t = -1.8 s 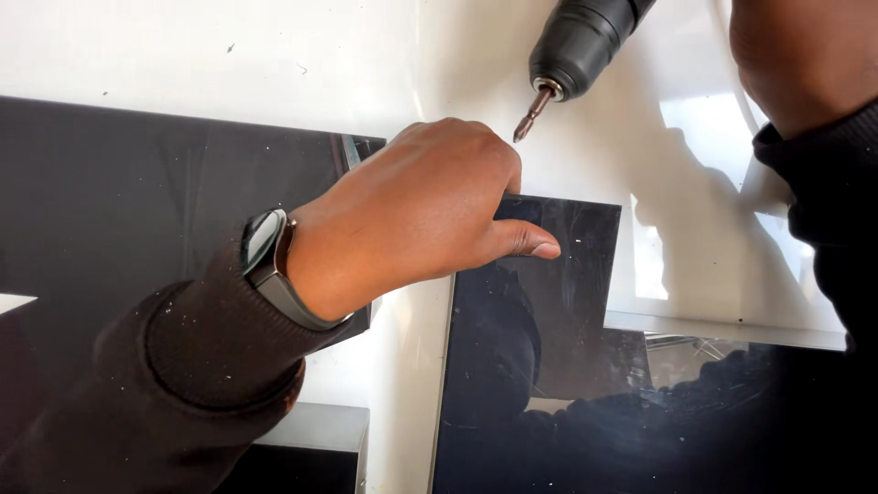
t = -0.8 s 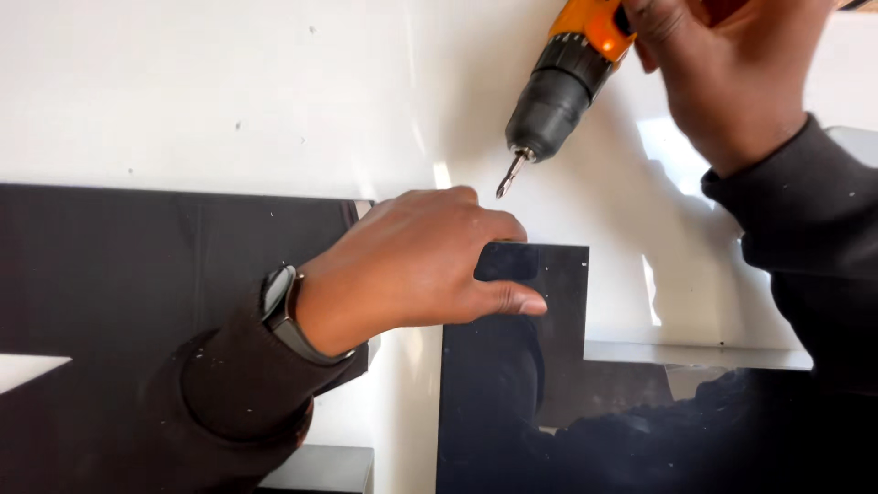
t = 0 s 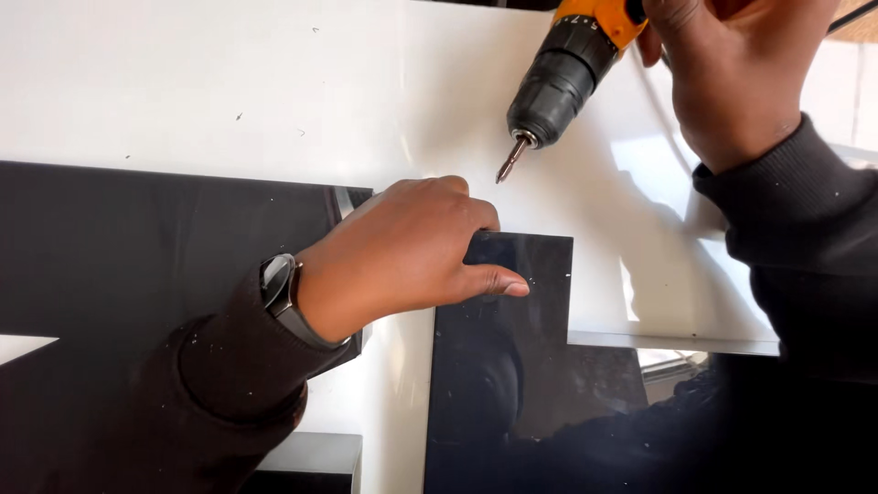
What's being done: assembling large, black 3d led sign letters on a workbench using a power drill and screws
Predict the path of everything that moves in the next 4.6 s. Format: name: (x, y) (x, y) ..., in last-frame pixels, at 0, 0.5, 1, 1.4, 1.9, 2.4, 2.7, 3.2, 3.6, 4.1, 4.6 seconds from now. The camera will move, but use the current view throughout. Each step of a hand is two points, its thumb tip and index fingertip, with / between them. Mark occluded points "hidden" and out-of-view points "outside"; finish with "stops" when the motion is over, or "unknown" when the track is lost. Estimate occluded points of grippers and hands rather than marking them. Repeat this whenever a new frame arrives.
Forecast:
orange cordless drill: hidden (868, 4) outside outside outside outside outside outside outside outside outside
left hand: (522, 296)/(462, 258) (526, 286)/(447, 244) (515, 270)/(458, 231) (534, 223)/(457, 246) (544, 314)/(541, 277) outside outside outside outside unknown

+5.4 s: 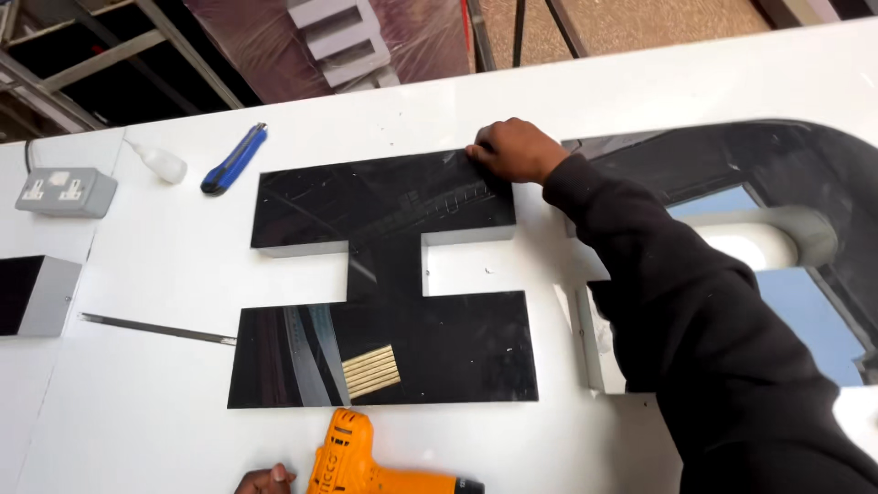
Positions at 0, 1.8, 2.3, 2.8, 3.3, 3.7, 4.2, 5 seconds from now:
left hand: (274, 454)/(287, 469) (253, 469)/(252, 484) (265, 467)/(273, 487) (296, 459)/(304, 483) (293, 464)/outside (298, 490)/(297, 488) outside (276, 492)/outside
right hand: (468, 147)/(478, 153) (468, 170)/(496, 188) unknown

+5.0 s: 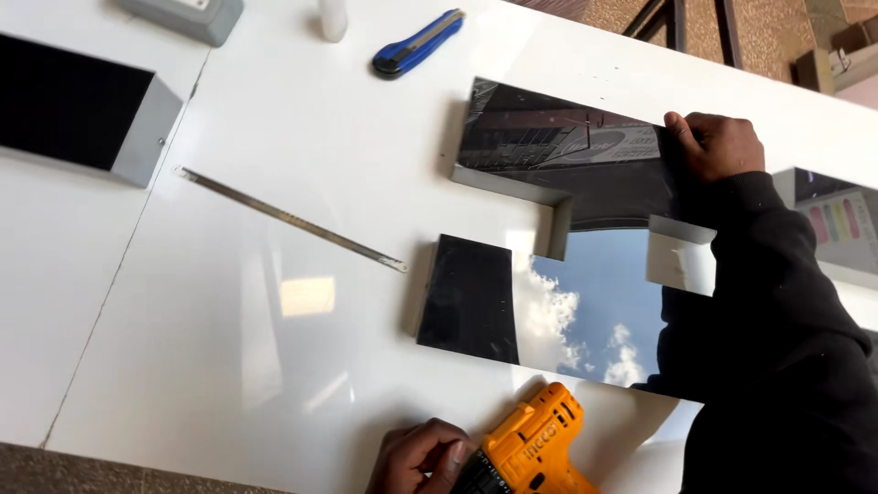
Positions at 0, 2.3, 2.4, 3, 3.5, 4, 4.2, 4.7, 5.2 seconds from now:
orange cordless drill: (538, 445) hidden (512, 439) (667, 486) outside outside outside (777, 480) (704, 450)
right hand: (671, 114)/(686, 149) (783, 455)/(768, 432) (788, 492)/(753, 456) outside outside outside outside outside outside/(682, 472)

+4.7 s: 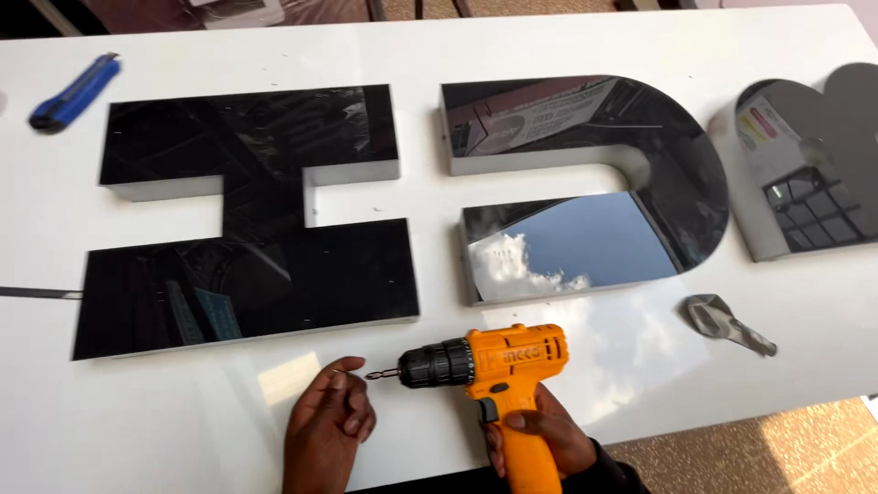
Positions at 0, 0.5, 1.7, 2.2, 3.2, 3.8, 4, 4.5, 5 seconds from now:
orange cordless drill: (516, 368) (412, 367) (399, 363) (405, 361) (404, 364) (401, 362) (402, 358) (393, 360) (437, 369)
single small screw: hidden hidden (234, 386) (235, 374) (236, 374) (240, 366) (244, 365) (235, 370) (279, 364)
left hand: (340, 377)/(360, 362) (287, 384)/(284, 368) (215, 383)/(214, 373) (231, 380)/(227, 373) (221, 379)/(224, 371) (232, 372)/(234, 363) (231, 370)/(237, 361) (223, 375)/(236, 362) (282, 372)/(289, 356)
right hand: (507, 419)/(492, 391) (404, 417)/(397, 391) (389, 411)/(380, 385) (394, 410)/(384, 379) (390, 413)/(382, 392) (384, 409)/(378, 385) (383, 401)/(383, 388) (382, 400)/(375, 405) (422, 416)/(405, 393)

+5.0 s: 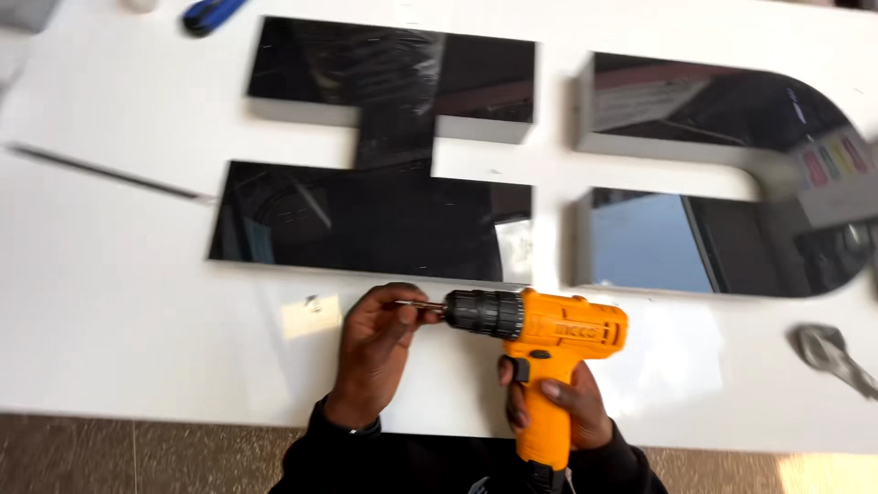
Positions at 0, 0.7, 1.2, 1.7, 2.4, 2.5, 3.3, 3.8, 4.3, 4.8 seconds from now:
orange cordless drill: (560, 340) (704, 359) (664, 302) (653, 291) (658, 285) (660, 285) (655, 273) (658, 268) (640, 347) (646, 397)
single small screw: (406, 303) (572, 261) (577, 234) (569, 225) (569, 226) (568, 226) (571, 226) (575, 225) (567, 252) hidden
left hand: (411, 311)/(414, 298) (543, 254)/(554, 228) (527, 231)/(561, 210) (521, 232)/(560, 208) (518, 233)/(559, 209) (518, 233)/(560, 209) (518, 233)/(562, 210) (519, 234)/(563, 211) (538, 238)/(564, 221) (557, 308)/(560, 283)
right hand: (545, 382)/(517, 356) (679, 384)/(648, 359) (640, 328)/(612, 308) (628, 313)/(603, 297) (634, 308)/(604, 301) (633, 308)/(604, 305) (631, 295)/(602, 304) (631, 289)/(600, 298) (612, 356)/(577, 352) (624, 406)/(583, 389)

